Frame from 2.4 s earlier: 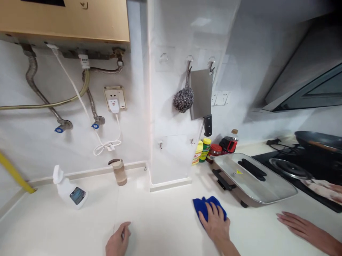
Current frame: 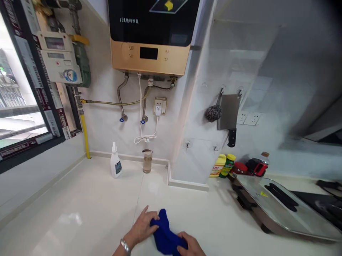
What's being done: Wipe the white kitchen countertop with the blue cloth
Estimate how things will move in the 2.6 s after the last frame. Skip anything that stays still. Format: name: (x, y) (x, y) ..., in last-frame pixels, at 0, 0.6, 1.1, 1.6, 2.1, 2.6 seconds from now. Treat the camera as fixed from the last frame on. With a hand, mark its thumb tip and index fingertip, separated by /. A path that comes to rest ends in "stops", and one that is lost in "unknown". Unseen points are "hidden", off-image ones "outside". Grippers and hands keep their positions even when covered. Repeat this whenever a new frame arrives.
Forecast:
blue cloth: (167, 235) (166, 221) (164, 218) (164, 220) (172, 191) (168, 229)
left hand: (156, 229)/(157, 224) (161, 193)/(157, 193) (152, 235)/(152, 229) (144, 225)/(145, 222) (152, 199)/(155, 196) (148, 236)/(148, 235)
right hand: (178, 244)/(180, 243) (186, 207)/(185, 205) (186, 240)/(180, 233) (186, 238)/(182, 234) (199, 210)/(195, 203) unknown

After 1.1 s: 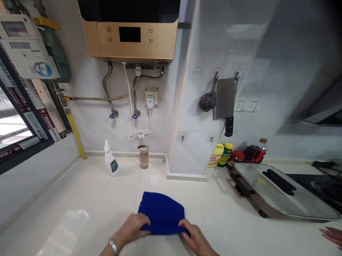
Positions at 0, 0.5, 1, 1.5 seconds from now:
blue cloth: (161, 213) (162, 215) (168, 187) (166, 224)
left hand: (150, 231)/(149, 226) (142, 222)/(142, 219) (147, 196)/(150, 193) (146, 234)/(146, 232)
right hand: (184, 233)/(178, 226) (184, 231)/(180, 226) (196, 204)/(192, 197) unknown

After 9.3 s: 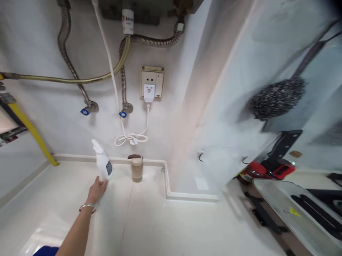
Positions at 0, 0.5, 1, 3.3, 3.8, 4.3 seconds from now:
blue cloth: (47, 252) (83, 248) (114, 244) (82, 188) (81, 191) (80, 194)

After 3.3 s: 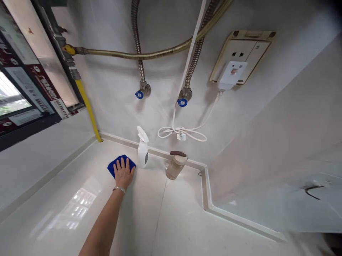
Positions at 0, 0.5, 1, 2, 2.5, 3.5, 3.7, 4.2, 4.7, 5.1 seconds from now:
blue cloth: (121, 166) (120, 169) (119, 172) outside outside outside outside (312, 239) outside outside

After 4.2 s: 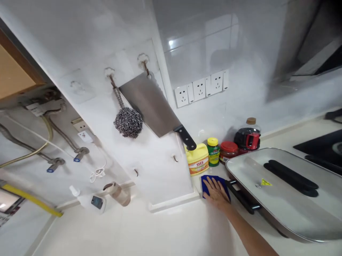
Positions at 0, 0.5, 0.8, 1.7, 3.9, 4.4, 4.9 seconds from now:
blue cloth: (215, 188) outside outside outside outside outside outside
right hand: (207, 193)/(204, 182) outside/(207, 251) outside outside outside/(217, 250) outside outside

